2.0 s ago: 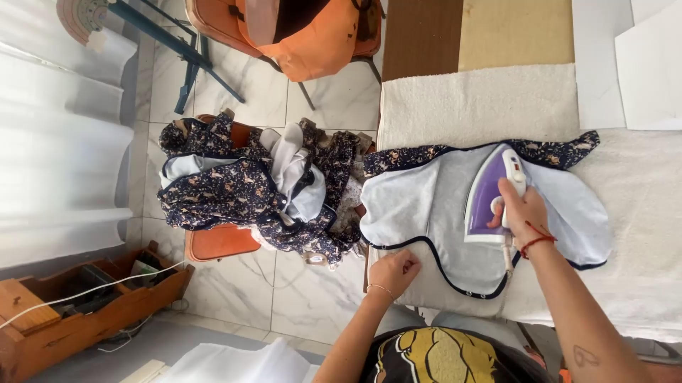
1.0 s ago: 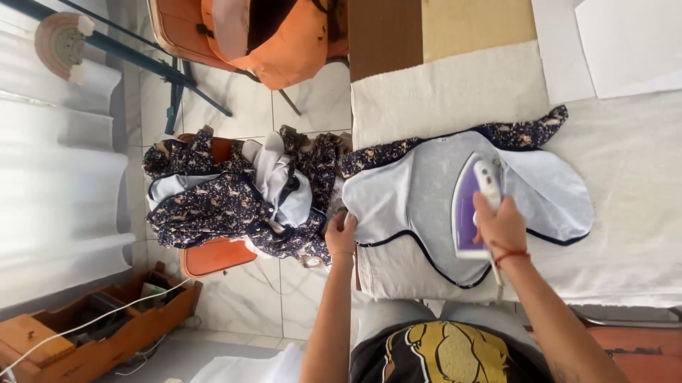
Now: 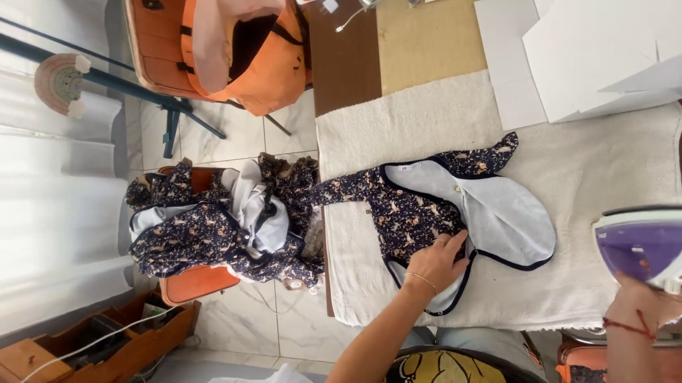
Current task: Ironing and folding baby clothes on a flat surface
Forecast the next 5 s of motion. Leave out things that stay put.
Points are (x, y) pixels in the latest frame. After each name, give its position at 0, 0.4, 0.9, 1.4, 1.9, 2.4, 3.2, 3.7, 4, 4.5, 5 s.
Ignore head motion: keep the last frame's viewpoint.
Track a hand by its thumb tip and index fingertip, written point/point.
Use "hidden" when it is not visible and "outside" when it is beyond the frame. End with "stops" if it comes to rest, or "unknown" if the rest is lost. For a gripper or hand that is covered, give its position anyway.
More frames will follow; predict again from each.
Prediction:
purple and white iron: (641, 247) (631, 259) (621, 260) stops
left hand: (467, 258)/(463, 232) (422, 194)/(433, 191) (450, 190)/(444, 183) (451, 188)/(445, 184) (460, 189)/(453, 184) (451, 180)/(455, 180) (449, 178)/(453, 179) (450, 179)/(457, 182) (449, 176)/(452, 177) (451, 189)/(431, 172) (418, 242)/(413, 228)
right hand: (680, 281)/(672, 268) (666, 296)/(620, 300) (458, 186)/(457, 180) (466, 188)/(461, 186) (470, 192)/(469, 184) (471, 192)/(471, 185) (472, 191)/(470, 184) (471, 191)/(468, 183) (472, 190)/(469, 183) (487, 180)/(481, 163) (446, 250)/(442, 243)

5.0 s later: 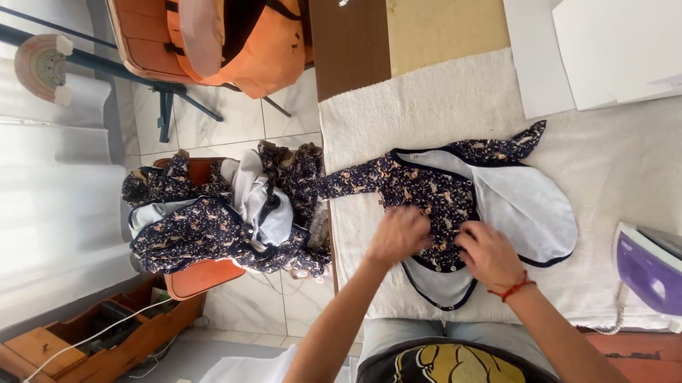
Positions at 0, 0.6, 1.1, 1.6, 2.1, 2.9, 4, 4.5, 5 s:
purple and white iron: (650, 266) (657, 274) (551, 280) (460, 230) (403, 195) (494, 251) (636, 268) stops
left hand: (434, 242)/(429, 227) (473, 278)/(460, 262) (420, 220)/(420, 233) (376, 166)/(361, 165) (366, 159)/(357, 164) (342, 183)/(329, 163) (442, 288)/(437, 269) (402, 229)/(386, 217) (373, 219)/(372, 214)
right hand: (463, 251)/(459, 243) (634, 291)/(662, 292) (546, 297)/(555, 298) (446, 239)/(462, 249) (379, 203)/(407, 211) (483, 271)/(499, 265) (550, 312)/(558, 316) (474, 263)/(472, 250) (437, 240)/(424, 237)

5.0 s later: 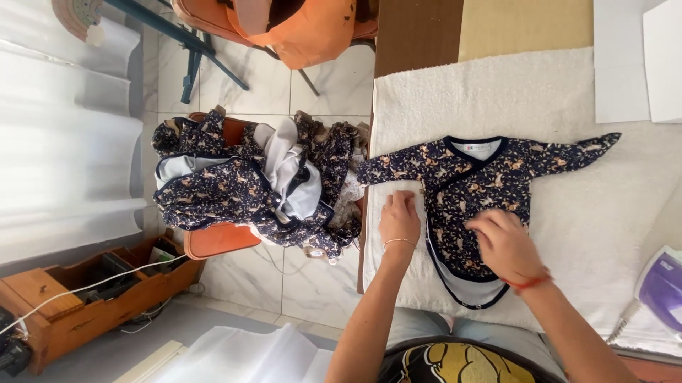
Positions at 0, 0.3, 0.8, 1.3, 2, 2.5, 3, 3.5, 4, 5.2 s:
left hand: (411, 205)/(411, 199) (423, 189)/(424, 187) (423, 193)/(419, 185) (424, 193)/(420, 184) (427, 202)/(419, 191) (457, 271)/(460, 248) (442, 231)/(439, 227) (471, 274)/(465, 267) (466, 270)/(462, 266) (462, 276)/(453, 266)
right hand: (480, 232)/(467, 228) (434, 194)/(435, 191) (430, 186)/(434, 189) (430, 181)/(434, 183) (432, 183)/(429, 178) (483, 312)/(485, 298) (482, 281)/(476, 274) (486, 274)/(488, 270) (488, 274)/(488, 272) (472, 270)/(476, 266)

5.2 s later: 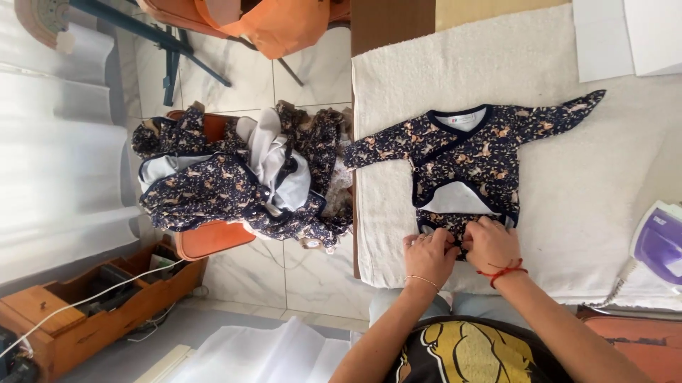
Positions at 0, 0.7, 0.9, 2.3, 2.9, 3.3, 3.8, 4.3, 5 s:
navy animal-print baby bodysuit: (465, 177) (466, 184) (470, 182) (466, 159) (453, 197) (454, 192) (451, 190) stops
left hand: (457, 252)/(447, 243) (449, 251)/(438, 246) (400, 177)/(394, 173) (308, 230)/(306, 224) (454, 255)/(467, 254) (439, 268)/(458, 238) (427, 246)/(417, 241) (430, 240)/(420, 231) (408, 213)/(397, 191)
right hand: (466, 246)/(470, 241) (487, 241)/(490, 237) (578, 151)/(561, 121) (661, 225)/(655, 211) (581, 259)/(584, 236) (534, 263)/(551, 232) (497, 271)/(484, 262) (494, 262)/(478, 262) (493, 238)/(486, 211)

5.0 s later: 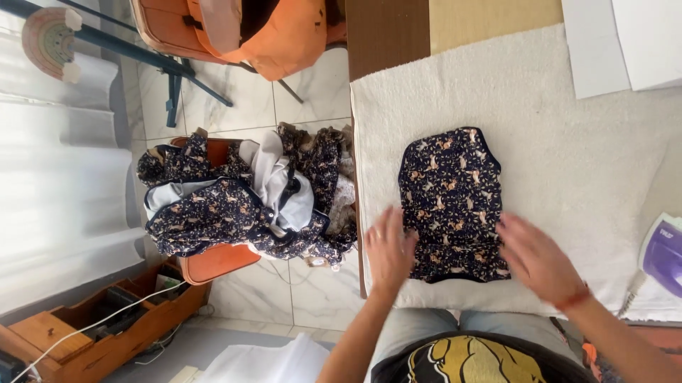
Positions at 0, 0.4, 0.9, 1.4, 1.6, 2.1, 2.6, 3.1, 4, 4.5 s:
navy animal-print baby bodysuit: (451, 206) (452, 201) (452, 216) (454, 229) (453, 229) (452, 229) (453, 226) (452, 229) (457, 261) (454, 259)
left hand: (412, 229)/(400, 208) (428, 169)/(403, 152) (416, 179)/(421, 169) (407, 202)/(420, 184) (404, 202)/(415, 187) (405, 201)/(412, 186) (406, 198)/(417, 203) (416, 195)/(429, 185) (413, 275)/(422, 277) (439, 264)/(430, 235)
right hand: (499, 252)/(490, 225) (467, 169)/(480, 156) (478, 173)/(470, 162) (508, 200)/(477, 202) (507, 192)/(483, 196) (500, 196)/(478, 187) (487, 220)/(488, 222) (494, 203)/(475, 195) (504, 281)/(493, 278) (474, 271)/(474, 237)

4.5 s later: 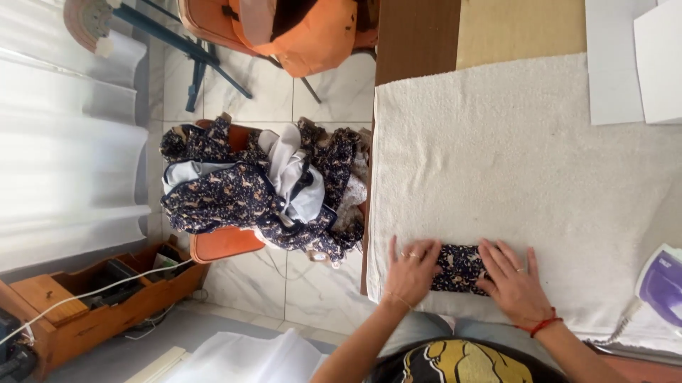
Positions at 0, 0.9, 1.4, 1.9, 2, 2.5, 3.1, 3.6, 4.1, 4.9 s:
navy animal-print baby bodysuit: (460, 269) (444, 87) (433, 62) stops
navy animal-print baby bodysuit: (216, 198) (216, 198) (216, 198) (211, 199) (203, 198) (159, 216) (300, 229) (346, 224) (477, 283) (542, 271)
left hand: (444, 273)/(439, 244) (417, 184)/(409, 149) (357, 207)/(358, 190) (211, 212)/(219, 223) (197, 212)/(208, 226) (211, 235)/(203, 245) (305, 276)/(295, 271) (308, 257)/(311, 279) (469, 303)/(459, 294) (460, 273)/(494, 241)
right hand: (477, 284)/(481, 251) (449, 117)/(434, 105) (443, 97)/(427, 83) (418, 122)/(403, 97) (407, 150)/(393, 130) (376, 238)/(369, 229) (309, 182)/(315, 187) (431, 210)/(425, 213) (531, 312)/(516, 283) (614, 303)/(608, 271)

